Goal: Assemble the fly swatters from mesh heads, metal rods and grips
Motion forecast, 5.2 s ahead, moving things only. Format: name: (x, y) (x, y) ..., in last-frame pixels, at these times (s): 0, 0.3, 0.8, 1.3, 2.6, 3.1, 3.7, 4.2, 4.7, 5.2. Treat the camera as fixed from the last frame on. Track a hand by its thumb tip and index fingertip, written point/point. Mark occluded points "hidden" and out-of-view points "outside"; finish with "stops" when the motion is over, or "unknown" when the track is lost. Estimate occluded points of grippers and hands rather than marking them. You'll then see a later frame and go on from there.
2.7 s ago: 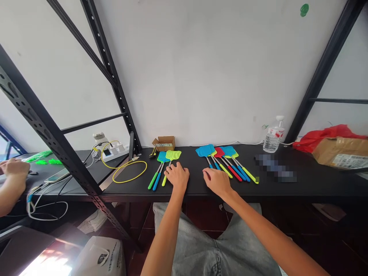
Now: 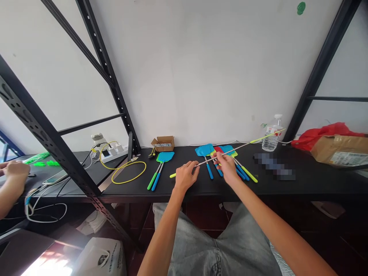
yellow-green fly swatter: (224, 153) (226, 156) (227, 154) (247, 151) (264, 152) (267, 153) (257, 147) (250, 151) (237, 150) (238, 149)
left hand: (198, 167)/(199, 165) (200, 168)/(199, 166) (200, 168)/(199, 166) (201, 168)/(200, 168) (194, 170)/(191, 173) stops
right hand: (217, 152)/(214, 155) (203, 162)/(200, 165) (213, 155)/(210, 160) (249, 144)/(246, 150) (287, 143)/(280, 146) (284, 146)/(275, 148) (247, 146)/(241, 152) (239, 150)/(234, 156) (218, 155)/(213, 160) (208, 159)/(203, 163)

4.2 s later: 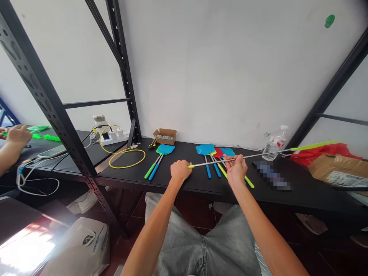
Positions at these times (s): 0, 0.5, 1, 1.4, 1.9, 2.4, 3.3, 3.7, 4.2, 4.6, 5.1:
yellow-green fly swatter: (253, 156) (240, 153) (241, 153) (238, 153) (238, 151) (239, 153) (237, 155) (229, 156) (222, 157) stops
right hand: (242, 153)/(235, 158) (220, 154)/(214, 159) (210, 157)/(204, 160) (217, 156)/(213, 155) (275, 137)/(266, 137) (271, 144)/(262, 140) (268, 145)/(255, 146) (254, 146)/(245, 150) (241, 148)/(232, 153) (239, 148)/(229, 154) (239, 148)/(226, 153)

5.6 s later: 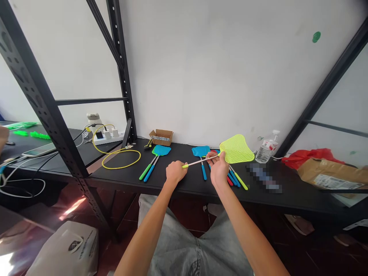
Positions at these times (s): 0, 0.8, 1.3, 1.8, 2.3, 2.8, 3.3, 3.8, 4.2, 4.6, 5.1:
yellow-green fly swatter: (210, 158) (203, 163) (200, 159) (196, 153) (199, 158) (196, 159) (204, 158) stops
blue fly swatter: (155, 162) (155, 162) (155, 162) (155, 162) (155, 162) (155, 162) (155, 162) (155, 162) (157, 159) (158, 156) (194, 158)
left hand: (187, 164)/(184, 171) (188, 165)/(184, 169) (186, 164)/(184, 169) (185, 164)/(185, 167) (189, 166)/(187, 172) (190, 166)/(186, 173) (190, 165)/(186, 173) (174, 158)/(172, 156) (158, 160)/(156, 159) (159, 156)/(157, 157) (193, 161)/(194, 157)
right hand: (225, 151)/(214, 155) (212, 159)/(206, 153) (203, 155)/(196, 151) (184, 159)/(182, 156) (198, 156)/(199, 155) (196, 164)/(195, 159) (200, 171)/(201, 165) (201, 171)/(199, 168) (201, 171)/(200, 169) (201, 170)/(200, 170) (208, 165)/(204, 160)

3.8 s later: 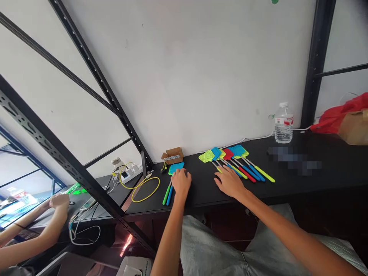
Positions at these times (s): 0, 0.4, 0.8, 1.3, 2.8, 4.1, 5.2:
blue fly swatter: (174, 179) (174, 179) (173, 177) (205, 168) (216, 171) (222, 167) (224, 168)
left hand: (188, 173)/(186, 172) (175, 180)/(173, 179) (174, 177)/(173, 178) (204, 171)/(204, 167) (214, 175)/(214, 173) (211, 175)/(211, 174) (211, 175)/(211, 176)
right hand: (216, 178)/(215, 174) (216, 178)/(216, 175) (216, 177)/(216, 177) (219, 170)/(215, 167) (220, 167)/(219, 170) (214, 170)/(212, 173) (226, 165)/(221, 168)

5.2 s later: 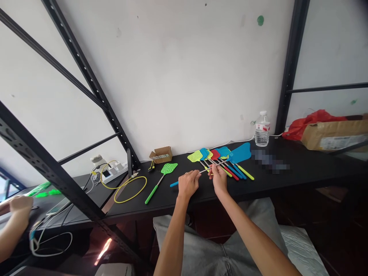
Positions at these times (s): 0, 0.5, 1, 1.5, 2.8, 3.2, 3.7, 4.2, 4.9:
blue fly swatter: (212, 167) (212, 165) (216, 165) (218, 166) (219, 164) (211, 167) (200, 173) (200, 173) (195, 176)
left hand: (199, 174)/(200, 175) (199, 175)/(199, 173) (198, 173)/(197, 174) (188, 172)/(189, 173) (190, 179)/(191, 177) (176, 184)/(177, 182) (155, 195)/(157, 190) (151, 198)/(152, 193) (133, 210)/(130, 217)
right hand: (214, 164)/(209, 167) (200, 170)/(200, 172) (210, 165)/(208, 168) (217, 163)/(213, 167) (201, 169)/(199, 173) (204, 167)/(201, 170) (205, 165)/(201, 170) (208, 163)/(204, 170) (212, 163)/(207, 169)

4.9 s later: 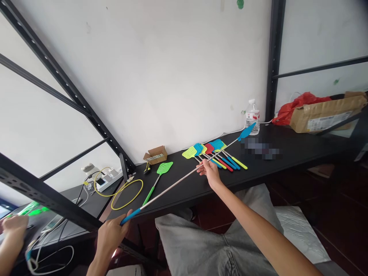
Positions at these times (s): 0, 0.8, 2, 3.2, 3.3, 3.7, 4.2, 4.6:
blue fly swatter: (190, 173) (203, 164) (208, 147) (194, 157) (195, 158) (195, 160) (190, 168) (194, 171)
left hand: (130, 216)/(128, 224) (164, 191)/(160, 203) (183, 184)/(181, 196) (182, 184)/(181, 197) (182, 184)/(182, 197) (183, 185)/(182, 197) stops
right hand: (204, 158)/(200, 165) (204, 158)/(200, 165) (214, 133)/(211, 133) (208, 143)/(207, 137) (216, 134)/(218, 124) (220, 119)/(211, 117) (199, 143)/(198, 139) (202, 140)/(202, 139)

